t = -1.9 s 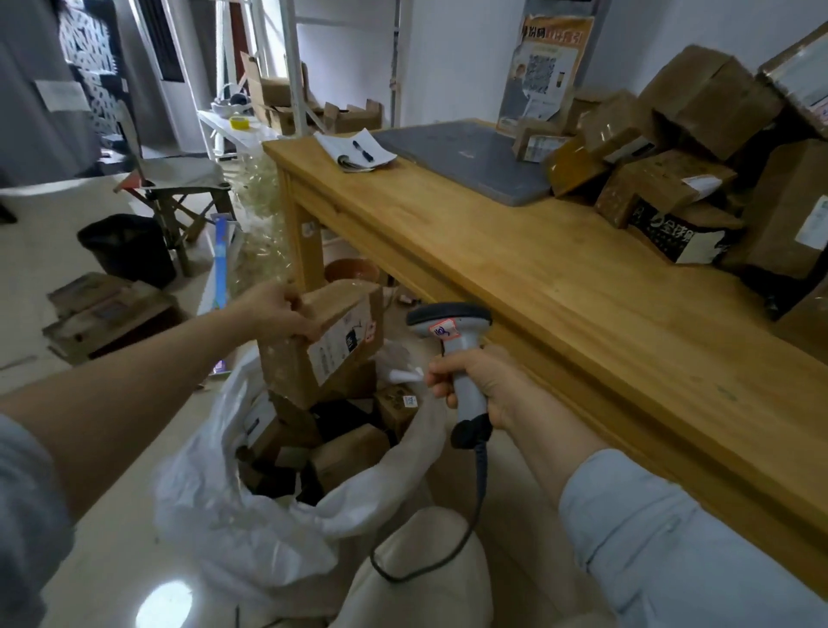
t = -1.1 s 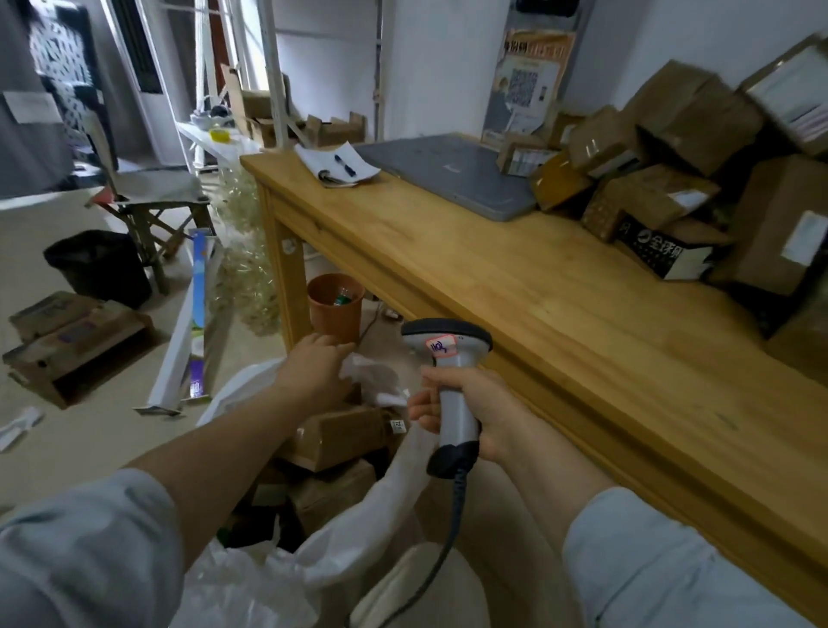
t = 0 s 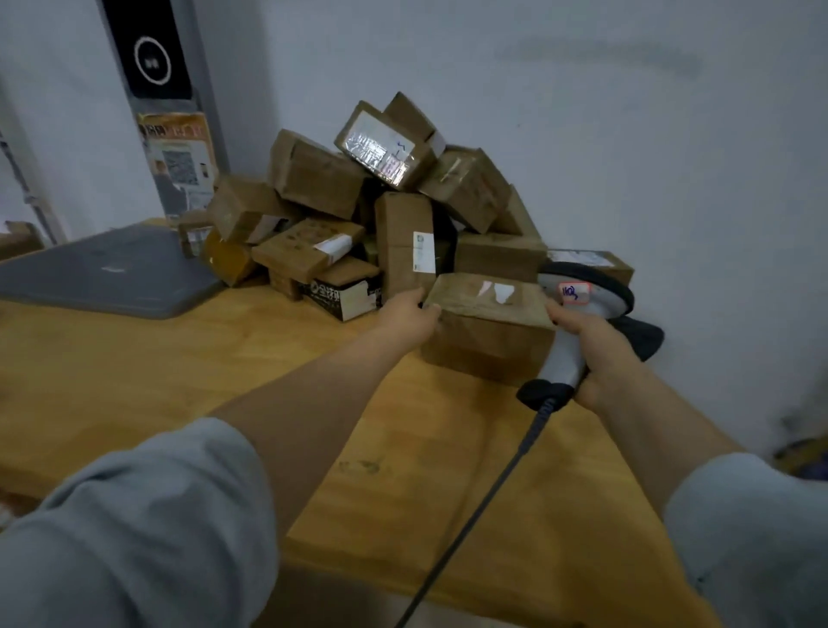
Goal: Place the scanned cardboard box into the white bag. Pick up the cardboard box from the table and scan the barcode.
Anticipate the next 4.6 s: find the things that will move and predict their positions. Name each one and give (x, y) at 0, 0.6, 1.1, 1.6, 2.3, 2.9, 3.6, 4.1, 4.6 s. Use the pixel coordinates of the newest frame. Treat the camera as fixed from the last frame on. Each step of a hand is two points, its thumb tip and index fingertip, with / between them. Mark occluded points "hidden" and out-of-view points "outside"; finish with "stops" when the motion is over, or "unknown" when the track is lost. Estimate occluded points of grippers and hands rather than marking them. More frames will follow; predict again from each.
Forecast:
handheld barcode scanner: (573, 326) (508, 374) (457, 357) (434, 366) (418, 423) (357, 413) (267, 421) (76, 461) (13, 461)
large taped cardboard box: (489, 326) (398, 380) (328, 352) (303, 403) (294, 423) (293, 421) (211, 413) (44, 377) (28, 385)
left hand: (436, 301)/(428, 295) (361, 343)/(333, 343) (229, 423)/(230, 377) (190, 337)/(177, 362) (165, 418)/(172, 423) (189, 411)/(159, 378) (124, 467)/(121, 478) outside outside
right hand: (535, 294)/(543, 321) (469, 357)/(480, 361) (406, 340)/(418, 343) (382, 346)/(406, 346) (366, 414)/(377, 412) (296, 419)/(323, 404) (211, 411)/(232, 412) outside/(17, 518) outside

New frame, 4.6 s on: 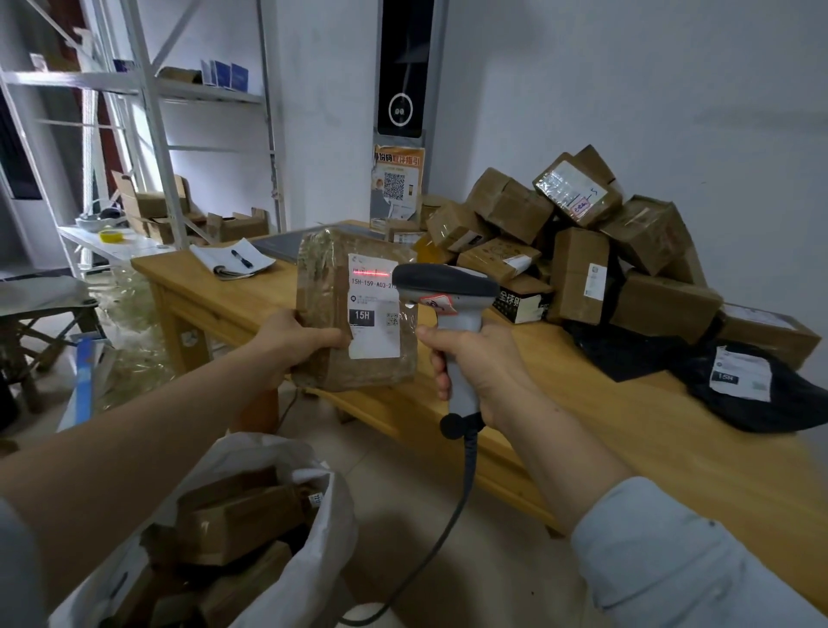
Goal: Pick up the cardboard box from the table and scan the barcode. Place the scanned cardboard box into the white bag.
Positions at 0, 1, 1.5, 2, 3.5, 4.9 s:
handheld barcode scanner: (455, 331) (411, 369) (331, 425) (288, 463) (328, 516) (241, 425)
white woven bag: (233, 537) (233, 537) (233, 537) (118, 609) (181, 585) (36, 541)
cardboard box with white label: (239, 522) (239, 522) (239, 522) (239, 522) (239, 522) (179, 499)
large taped cardboard box: (356, 311) (300, 354) (235, 427) (197, 518) (147, 533) (50, 496)
left hand: (355, 336)/(321, 320) (280, 361)/(270, 381) (173, 414)/(171, 459) (63, 516)/(54, 518) (191, 561)/(184, 549) outside
right hand: (416, 330)/(431, 346) (366, 359)/(389, 366) (285, 421)/(310, 431) (245, 477)/(271, 474) (303, 533)/(332, 532) (220, 459)/(228, 438)

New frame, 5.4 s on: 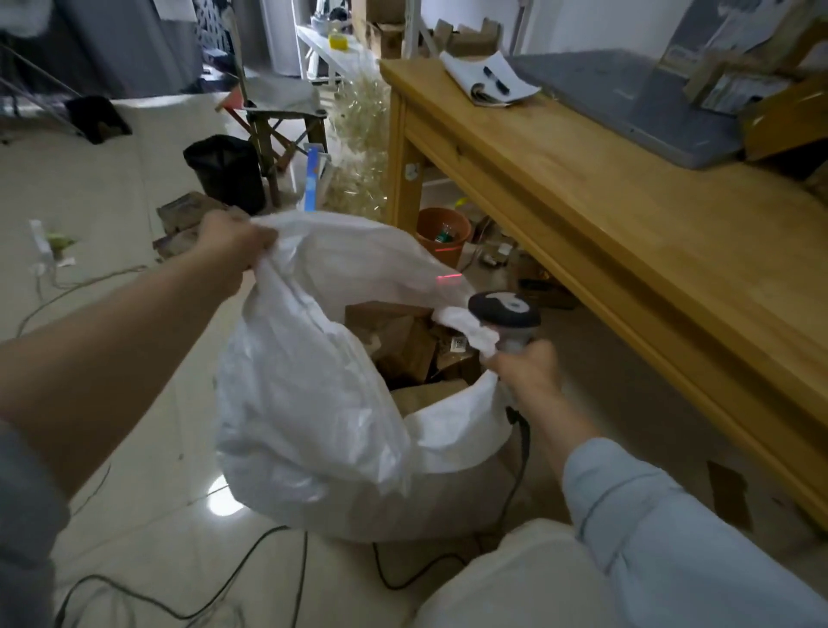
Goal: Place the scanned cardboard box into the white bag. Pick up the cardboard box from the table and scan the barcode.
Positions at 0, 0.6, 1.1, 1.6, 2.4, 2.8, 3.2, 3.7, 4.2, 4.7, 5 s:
handheld barcode scanner: (507, 324) (507, 307) (519, 389) (677, 375) outside outside outside outside outside outside outside
white woven bag: (362, 382) (346, 378) (354, 425) (683, 493) stops
cardboard box with white label: (401, 347) (390, 336) (396, 367) stops
left hand: (275, 229)/(267, 231) (257, 236)/(240, 241) (260, 320)/(233, 319) (540, 300)/(516, 245) outside outside outside (745, 313)/(801, 274) outside outside outside
right hand: (486, 354)/(497, 349) (486, 342)/(501, 332) (492, 401)/(503, 408) (627, 343)/(634, 367) outside outside outside outside outside outside outside

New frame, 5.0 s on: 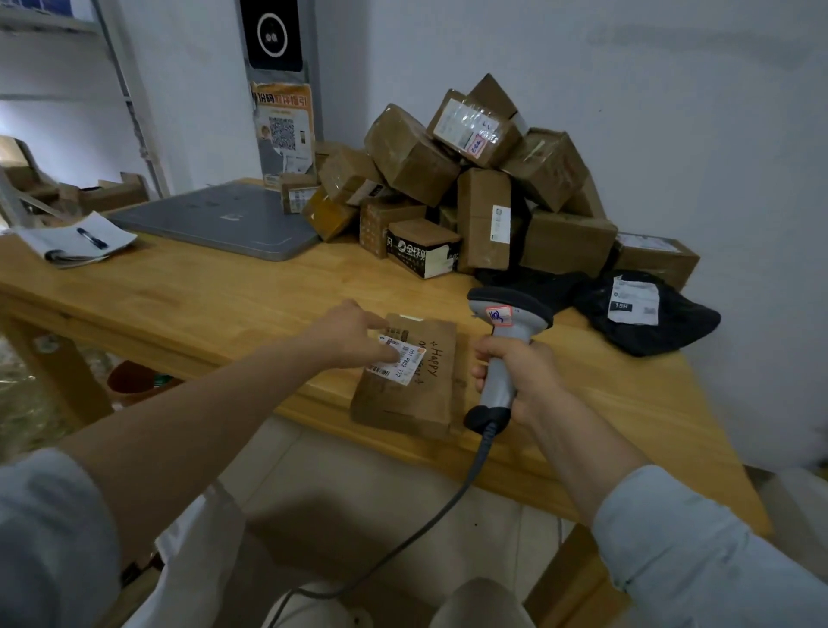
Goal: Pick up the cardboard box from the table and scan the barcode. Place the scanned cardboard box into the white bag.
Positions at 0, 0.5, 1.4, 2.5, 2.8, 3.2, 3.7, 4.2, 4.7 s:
handheld barcode scanner: (505, 344) (514, 355) (477, 331) (363, 349) (358, 347) (333, 352) (210, 442) (283, 377) (540, 252)
flat 'Happy New Year' cardboard box: (406, 373) (409, 375) (363, 355) (241, 289) (230, 288) (173, 298) outside outside hidden
left hand: (400, 353)/(391, 319) (431, 348)/(400, 339) (304, 342)/(290, 337) (212, 306)/(196, 289) (205, 304)/(189, 288) (166, 311)/(147, 300) outside (146, 401)/(51, 378) (396, 271)/(361, 253)
right hand: (469, 347)/(479, 346) (476, 356)/(482, 359) (438, 333)/(445, 328) (316, 359)/(337, 370) (310, 358)/(331, 367) (281, 357)/(304, 369) (157, 459)/(179, 464) (236, 387)/(252, 390) (506, 243)/(504, 245)

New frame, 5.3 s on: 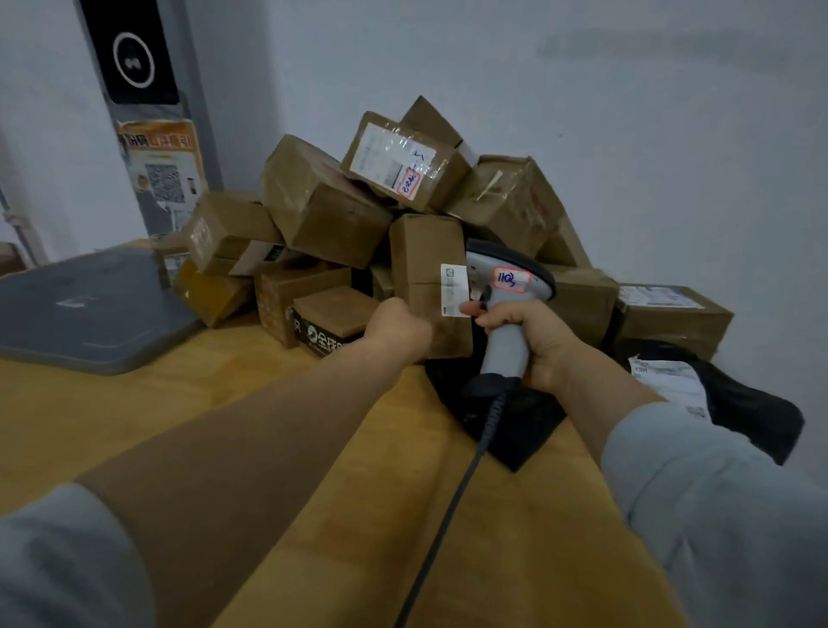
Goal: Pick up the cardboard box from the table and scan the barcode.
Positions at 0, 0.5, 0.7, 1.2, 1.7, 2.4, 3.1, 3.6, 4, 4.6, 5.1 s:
handheld barcode scanner: (507, 311) (500, 323) (524, 351) outside outside outside outside outside outside hidden hidden
long narrow cardboard box: (431, 282) (425, 302) (415, 334) outside (206, 588) (182, 624) outside outside outside outside outside
left hand: (421, 327)/(421, 322) (400, 330)/(402, 313) (380, 370)/(391, 344) outside/(255, 601) outside (109, 613)/(104, 626) (273, 584)/(146, 588) outside outside outside outside
right hand: (474, 326)/(458, 315) (465, 339)/(462, 326) (471, 383)/(469, 361) outside outside outside outside outside outside unknown

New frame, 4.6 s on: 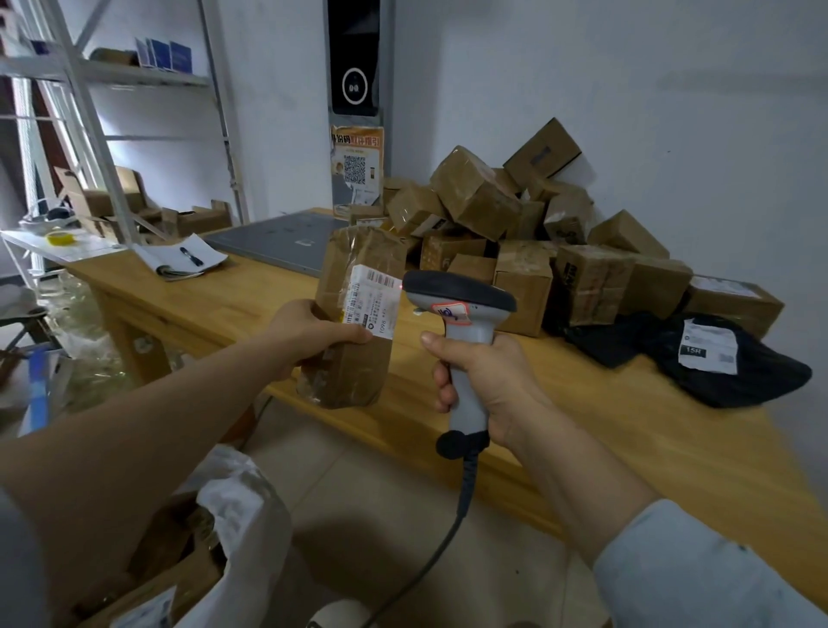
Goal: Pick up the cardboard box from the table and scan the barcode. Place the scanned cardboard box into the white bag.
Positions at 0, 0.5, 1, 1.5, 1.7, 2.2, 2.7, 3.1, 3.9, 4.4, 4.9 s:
handheld barcode scanner: (464, 347) (446, 346) (399, 359) (279, 448) (271, 454) (410, 371) (604, 328) (611, 335) (579, 386) (564, 389) (528, 381)
long narrow cardboard box: (352, 317) (336, 319) (277, 336) (98, 573) (104, 600) hidden hidden hidden hidden hidden hidden
cardboard box with pink sticker: (524, 284) (524, 284) (524, 284) (524, 284) (524, 284) (524, 284) (524, 284) (520, 281) (457, 353) (420, 338) (398, 344)
left hand: (373, 328)/(343, 312) (357, 328)/(325, 315) (294, 345)/(265, 339) (121, 540)/(78, 555) (146, 528)/(92, 557) (354, 363)/(325, 333) (534, 291)/(484, 266) (557, 287)/(507, 262) (497, 328)/(429, 300) (438, 321)/(409, 326) (378, 314)/(359, 313)
right hand: (418, 337)/(433, 354) (399, 333)/(417, 353) (350, 343)/(369, 357) (233, 450)/(248, 458) (222, 458)/(241, 460) (379, 359)/(383, 365) (568, 318)/(571, 319) (577, 327)/(579, 330) (534, 378)/(542, 382) (530, 370)/(525, 369) (488, 374)/(496, 377)

